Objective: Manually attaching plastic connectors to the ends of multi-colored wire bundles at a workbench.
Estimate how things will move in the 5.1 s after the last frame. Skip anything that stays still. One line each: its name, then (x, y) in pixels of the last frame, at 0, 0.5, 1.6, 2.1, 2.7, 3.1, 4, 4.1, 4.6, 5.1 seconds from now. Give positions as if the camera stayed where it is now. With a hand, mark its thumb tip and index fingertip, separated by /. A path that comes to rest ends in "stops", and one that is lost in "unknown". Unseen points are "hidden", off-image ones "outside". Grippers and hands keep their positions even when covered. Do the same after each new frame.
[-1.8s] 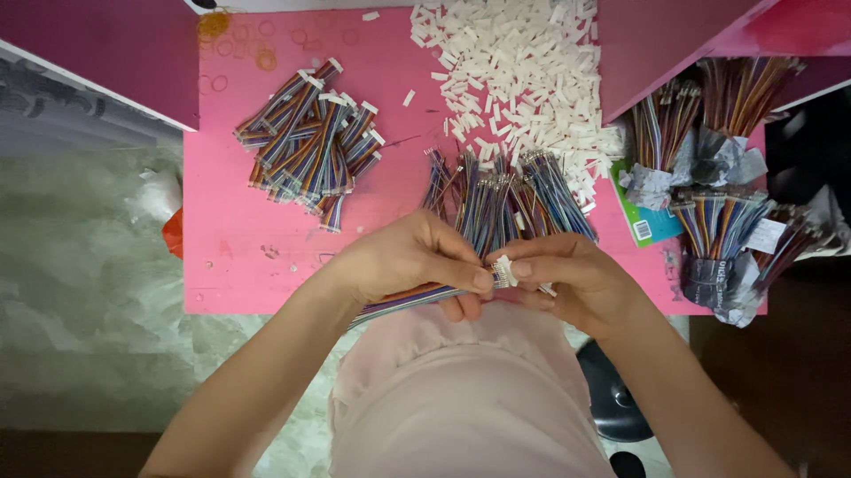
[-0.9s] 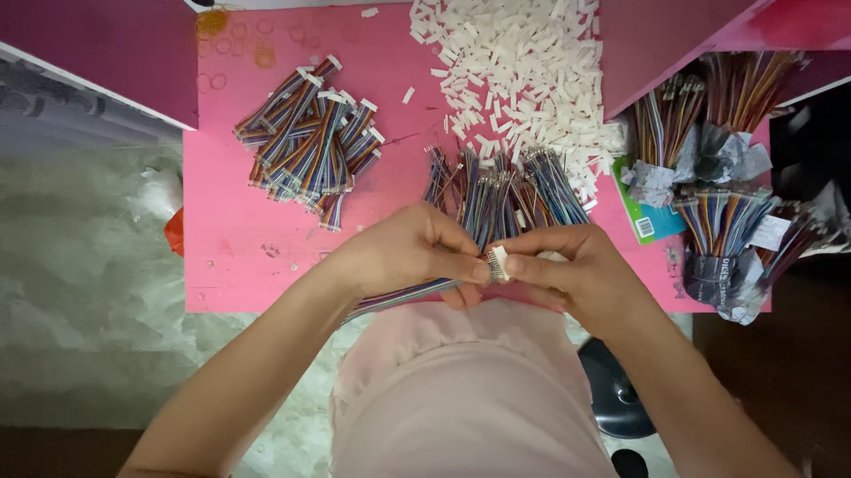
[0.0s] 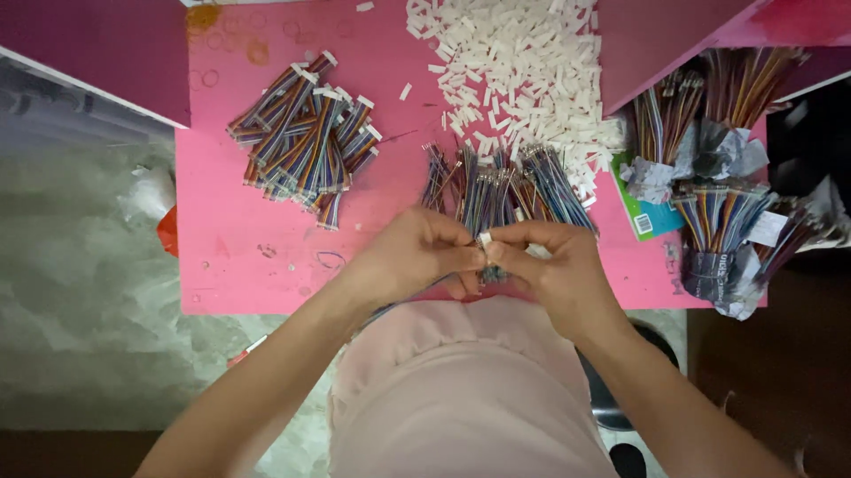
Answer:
multicolored ribbon cable: (415, 293) (450, 263) (451, 244) (435, 235) (312, 121) stops
white plastic connector: (487, 247) (486, 252) (483, 237) (465, 237) (347, 81) stops
multicolored ribbon cable: (433, 179) (433, 179) (433, 179) (433, 179) (433, 179) (433, 179) (437, 164) (451, 176) (448, 126) (415, 188)
handful of white plastic connectors: hidden hidden hidden hidden (541, 243) (520, 244) (477, 244) (487, 230) hidden hidden
left hand: (484, 259)/(482, 276) (470, 266)/(463, 283) (460, 259)/(447, 271) (445, 246)/(439, 250) (408, 237)/(401, 230) (413, 221)/(406, 219) (411, 205)/(427, 177) (436, 222)/(453, 184) (460, 215)/(478, 206) (444, 184)/(459, 187)
right hand: (498, 247)/(491, 242) (494, 255)/(490, 243) (488, 240)/(478, 236) (480, 238)/(469, 237) (525, 206)/(509, 216) (437, 247)/(428, 236) (462, 203)/(436, 225) (478, 194)/(458, 209) (468, 230)/(457, 236) (466, 267)/(472, 276)

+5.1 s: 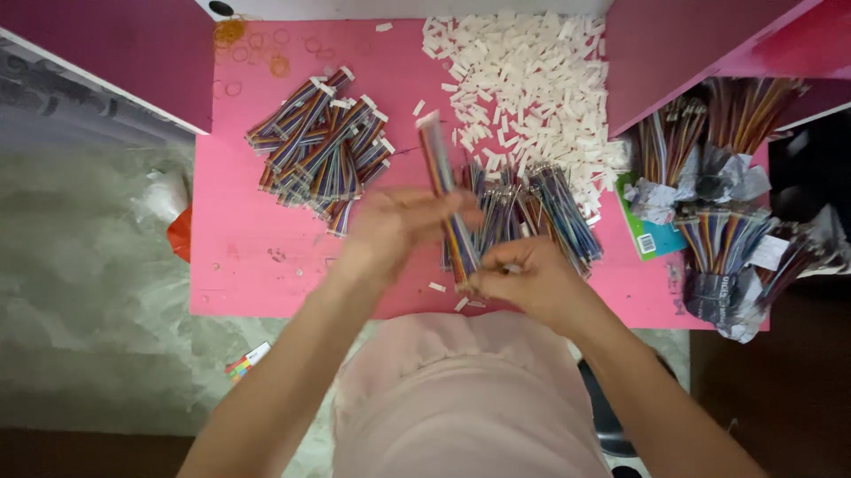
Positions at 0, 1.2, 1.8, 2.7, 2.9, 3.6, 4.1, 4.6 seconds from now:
multicolored ribbon cable: (448, 206) (442, 278) (435, 297) (435, 297) (433, 298) (422, 295) stops
white plastic connector: hidden (518, 243) (505, 238) (497, 259) (498, 265) (500, 272) stops
left hand: (458, 200)/(472, 204) (478, 234)/(488, 240) (478, 264)/(489, 269) (482, 267)/(494, 272) (482, 270)/(493, 277) (481, 282)/(483, 293) stops
right hand: (476, 282)/(481, 290) (525, 206)/(493, 210) (510, 253)/(486, 227) (505, 260)/(486, 248) (509, 259)/(492, 256) (515, 269)/(495, 262) stops

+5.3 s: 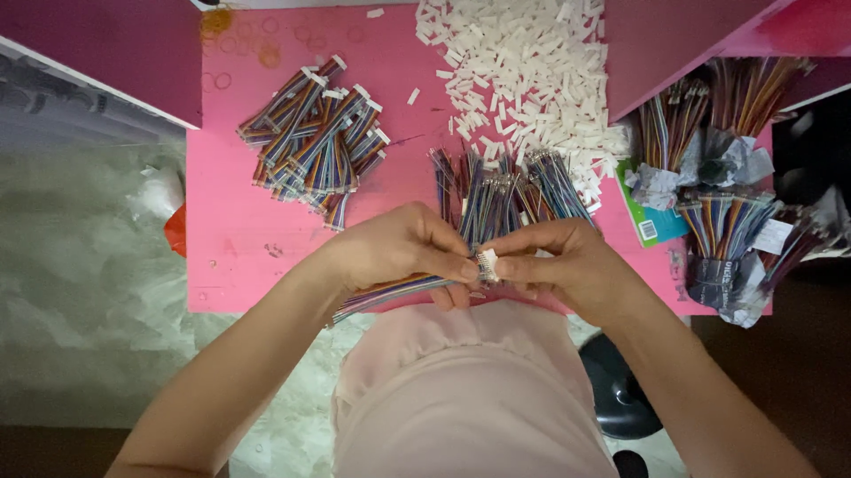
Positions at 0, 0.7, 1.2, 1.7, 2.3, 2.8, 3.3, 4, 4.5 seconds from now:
multicolored ribbon cable: (403, 287) (404, 293) (405, 293) (437, 283) (430, 266) (417, 282) (417, 283) (453, 271) (458, 270)
white plastic connector: (489, 264) (488, 259) (479, 254) (480, 259) (496, 245) (494, 250) (496, 250) (496, 244) (487, 257)
left hand: (471, 274)/(474, 285) (475, 278)/(476, 283) (473, 270)/(470, 279) (459, 271)/(450, 282) (459, 239)/(474, 219) (458, 252)/(459, 258) (460, 251)/(460, 259) (469, 250)/(457, 262) (461, 260)/(464, 263)
right hand: (503, 262)/(489, 252) (502, 256)/(488, 249) (484, 259)/(477, 253) (487, 262)/(480, 250) (505, 244)/(495, 236) (502, 249)/(490, 239) (505, 250)/(491, 240) (506, 247)/(495, 239) (493, 262)/(487, 247)

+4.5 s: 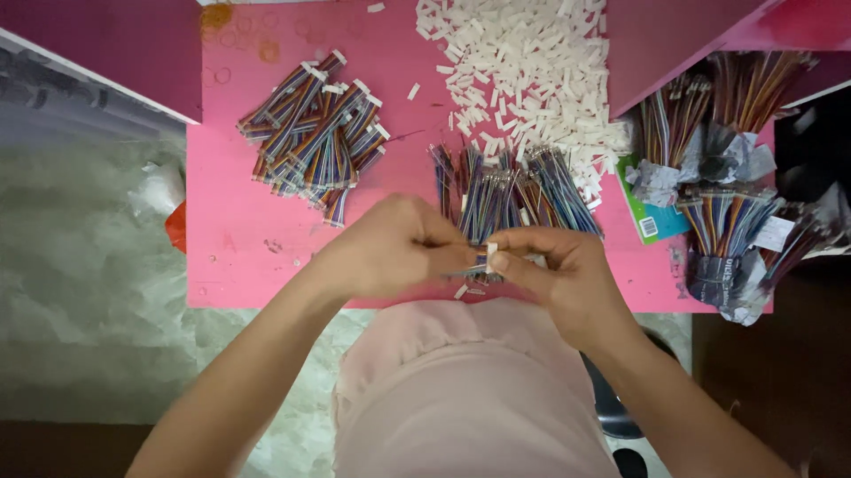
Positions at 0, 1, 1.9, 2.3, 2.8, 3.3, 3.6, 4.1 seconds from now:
multicolored ribbon cable: (463, 270) (460, 252) (342, 106) (344, 113) stops
white plastic connector: (492, 256) (497, 248) (367, 74) (368, 65) stops
multicolored ribbon cable: hidden hidden hidden (464, 192) (495, 196) (460, 151) (461, 150) (444, 186)
handful of white plastic connectors: (535, 260) hidden (585, 228) hidden hidden hidden hidden hidden
left hand: (465, 259)/(468, 262) (476, 249)/(465, 256) (395, 140)/(377, 109) (450, 231)/(436, 227) (447, 204)/(465, 217) (482, 238)/(499, 220) (487, 220)/(502, 223) (428, 140)/(450, 147)
right hand: (497, 261)/(491, 245) (500, 247)/(492, 241) (568, 197)/(553, 182) (489, 231)/(472, 237) (492, 229)/(490, 250) (489, 237)/(493, 261) (491, 237)/(504, 269) (477, 268)/(458, 273)

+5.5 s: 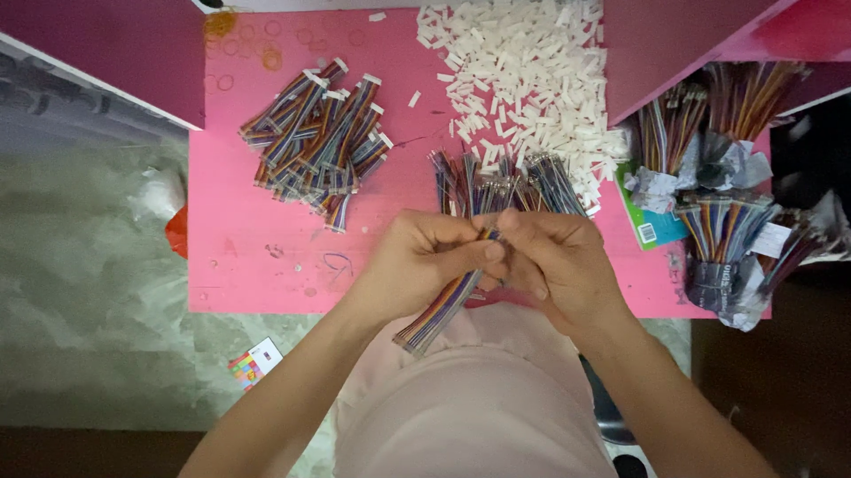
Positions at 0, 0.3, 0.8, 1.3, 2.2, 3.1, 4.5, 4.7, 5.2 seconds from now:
multicolored ribbon cable: (449, 295) (447, 285) (477, 248) (445, 288) (433, 300) (420, 304) (419, 300) (419, 302) (436, 299)
white plastic connector: hidden hidden hidden hidden (499, 244) (498, 276) (494, 271) (490, 273) (490, 265)
left hand: (495, 251)/(503, 260) (481, 239)/(493, 250) (484, 243)/(498, 249) (482, 242)/(494, 246) (474, 266)/(485, 274) (476, 289)/(479, 297) (480, 285)/(479, 293) (475, 285)/(474, 293) (476, 279)/(481, 293)
right hand: (512, 217)/(486, 229) (510, 219)/(491, 224) (509, 219)/(489, 227) (505, 220)/(483, 238) (511, 246)/(488, 236) (512, 274)/(491, 265) (508, 271)/(495, 264) (498, 273)/(489, 266) (496, 266)/(489, 260)

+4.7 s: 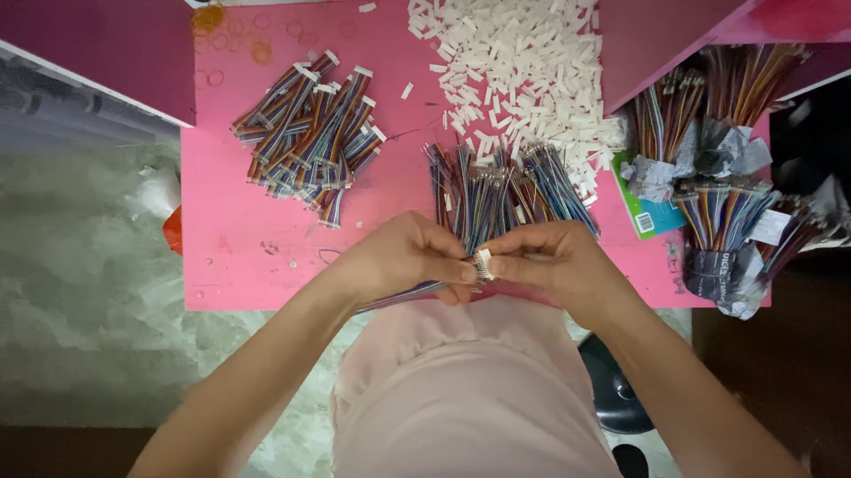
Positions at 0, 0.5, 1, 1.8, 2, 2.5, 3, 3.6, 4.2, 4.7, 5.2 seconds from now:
multicolored ribbon cable: (412, 292) (429, 289) (457, 253) (320, 147) stops
white plastic connector: (485, 263) (486, 255) (485, 249) (350, 104) stops
multicolored ribbon cable: hidden hidden hidden (442, 193) (442, 193) (445, 201) (470, 171) (458, 178) (441, 286) (445, 288) (425, 276)
left hand: (470, 275)/(470, 283) (471, 269)/(476, 283) (476, 261)/(462, 278) (410, 199)/(395, 191) (447, 236)/(432, 219) (443, 216)/(458, 233) (481, 242)/(494, 238) (473, 207)/(487, 215) (488, 230)/(494, 238) (489, 235)/(495, 246) (467, 228)/(476, 237)
right hand: (494, 262)/(485, 256) (492, 256)/(485, 250) (491, 252)/(484, 248) (516, 225)/(502, 225) (486, 235)/(472, 238) (471, 242)/(478, 259) (491, 251)/(484, 266) (482, 268)/(481, 286) (505, 194)/(474, 212) (503, 214)/(487, 221) (509, 226)/(488, 209)

